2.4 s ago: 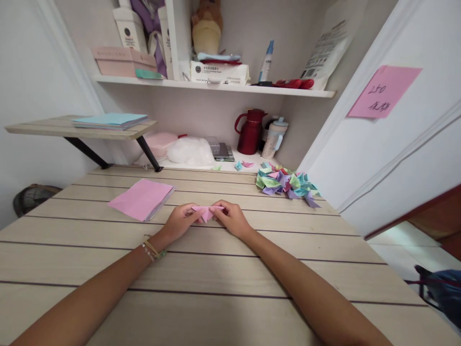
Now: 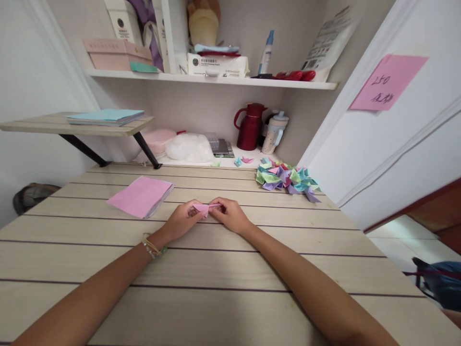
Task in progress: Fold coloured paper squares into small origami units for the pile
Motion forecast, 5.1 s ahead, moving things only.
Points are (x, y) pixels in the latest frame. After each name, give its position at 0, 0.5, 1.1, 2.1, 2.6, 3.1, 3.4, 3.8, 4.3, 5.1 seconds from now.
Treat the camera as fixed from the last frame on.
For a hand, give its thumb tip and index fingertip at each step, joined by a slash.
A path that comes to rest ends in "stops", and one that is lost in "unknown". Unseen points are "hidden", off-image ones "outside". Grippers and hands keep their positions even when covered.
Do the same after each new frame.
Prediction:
left hand: (205, 214)/(207, 213) (205, 213)/(207, 214) (206, 214)/(207, 213) (204, 209)/(207, 205) (203, 209)/(205, 199) (204, 212)/(210, 200) (207, 214)/(212, 201) (203, 208)/(204, 197) (203, 209)/(203, 207) (204, 212)/(204, 211)
right hand: (212, 211)/(209, 209) (212, 212)/(209, 210) (211, 212)/(209, 210) (211, 211)/(208, 202) (211, 211)/(207, 204) (218, 205)/(209, 197) (218, 206)/(212, 200) (214, 208)/(211, 210) (213, 210)/(209, 198) (214, 206)/(213, 209)

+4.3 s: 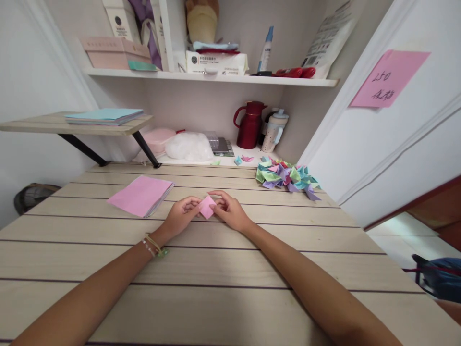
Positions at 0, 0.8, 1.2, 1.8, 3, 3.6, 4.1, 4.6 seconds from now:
small pink origami unit: (207, 207) (208, 209) (207, 207) (205, 206) (207, 214) (209, 216) (203, 212) (209, 211)
left hand: (203, 207)/(203, 205) (204, 210)/(204, 209) (202, 208)/(203, 203) (204, 209)/(205, 208) (207, 215)/(210, 214) (208, 216)/(211, 210) (209, 219)/(207, 210) (209, 216)/(209, 213)
right hand: (213, 208)/(209, 196) (214, 204)/(213, 207) (209, 215)/(207, 203) (211, 209)/(204, 208) (211, 218)/(206, 207) (209, 219)/(201, 217) (210, 216)/(201, 205) (208, 216)/(208, 210)

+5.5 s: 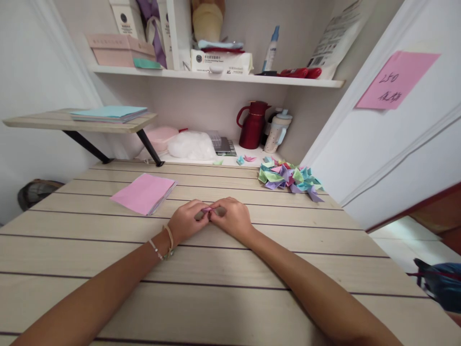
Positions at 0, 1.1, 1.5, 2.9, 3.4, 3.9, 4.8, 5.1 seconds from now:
small pink origami unit: (209, 210) (209, 208) (204, 207) (279, 170) stops
pink paper square: (143, 192) (143, 192) (143, 192) (154, 184) (162, 182) (214, 188) (211, 185) (203, 186)
left hand: (207, 215)/(212, 211) (208, 213)/(209, 203) (206, 205)/(201, 207) (167, 198)/(157, 194) (172, 180)/(169, 186) (207, 202)/(202, 182) (210, 209)/(208, 188) (207, 205)/(210, 201)
right hand: (213, 213)/(211, 210) (213, 209)/(212, 210) (207, 214)/(208, 213) (281, 173)/(283, 166) (229, 193)/(235, 173) (222, 201)/(220, 198) (219, 203)/(220, 183) (215, 209)/(209, 205)

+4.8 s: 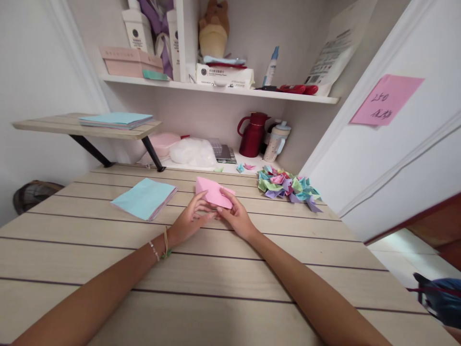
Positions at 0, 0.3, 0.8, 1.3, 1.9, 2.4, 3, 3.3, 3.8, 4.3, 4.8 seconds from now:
pink paper square: (214, 192) (206, 194) (207, 198) (207, 193) (206, 197) (210, 203) (213, 208) (212, 203) (217, 212) (212, 204) (213, 204)
left hand: (211, 216)/(209, 195) (208, 212)/(211, 208) (205, 210)/(208, 207) (210, 220)/(213, 205) (210, 216)/(211, 204) (208, 212)/(209, 207) (208, 209)/(209, 203) (205, 207)/(199, 192) (208, 211)/(215, 211) (205, 208)/(205, 198) (209, 216)/(207, 200)
right hand: (220, 210)/(222, 190) (216, 216)/(210, 212) (215, 221)/(219, 192) (225, 210)/(215, 205) (216, 217)/(212, 207) (219, 210)/(219, 198) (218, 213)/(220, 195) (218, 214)/(222, 193) (218, 215)/(221, 195) (217, 217)/(216, 211) (214, 222)/(212, 213)

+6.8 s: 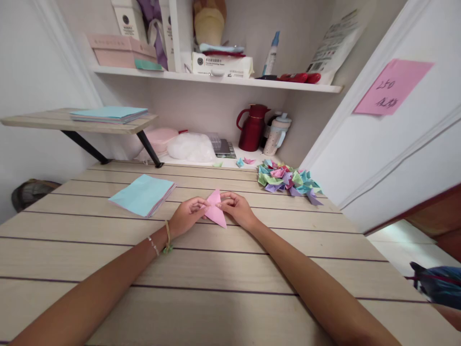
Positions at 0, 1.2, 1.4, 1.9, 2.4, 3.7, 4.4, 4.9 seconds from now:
left hand: (208, 209)/(210, 208) (212, 216)/(212, 214) (212, 216)/(212, 214) (214, 218)/(213, 217) (213, 218)/(213, 217) (212, 218)/(212, 209) (212, 218)/(208, 215) (209, 212)/(208, 207)
right hand: (220, 208)/(219, 199) (221, 204)/(225, 210) (222, 203)/(226, 211) (220, 203)/(225, 212) (220, 202)/(226, 212) (218, 209)/(225, 211) (221, 203)/(219, 210) (218, 211)/(213, 198)

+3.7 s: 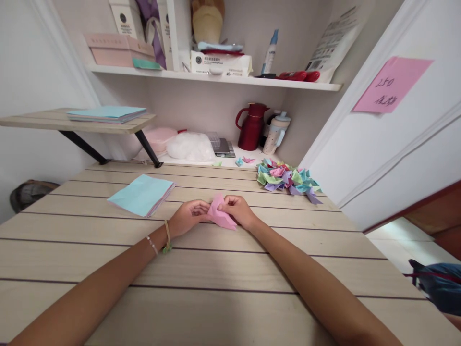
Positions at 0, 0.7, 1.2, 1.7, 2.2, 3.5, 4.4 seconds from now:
pink paper square: (220, 213) (219, 213) (217, 209) (219, 210) (216, 212) (211, 219) (212, 224)
left hand: (212, 218)/(211, 208) (211, 218)/(208, 215) (209, 212)/(208, 207) (209, 213)/(209, 208) (207, 204)/(209, 209) (207, 207)/(207, 205) (212, 213)/(214, 211)
right hand: (217, 209)/(224, 211) (221, 203)/(219, 209) (218, 211)/(213, 197) (215, 214)/(215, 206) (217, 211)/(215, 213) (217, 216)/(211, 208) (212, 221)/(210, 215)

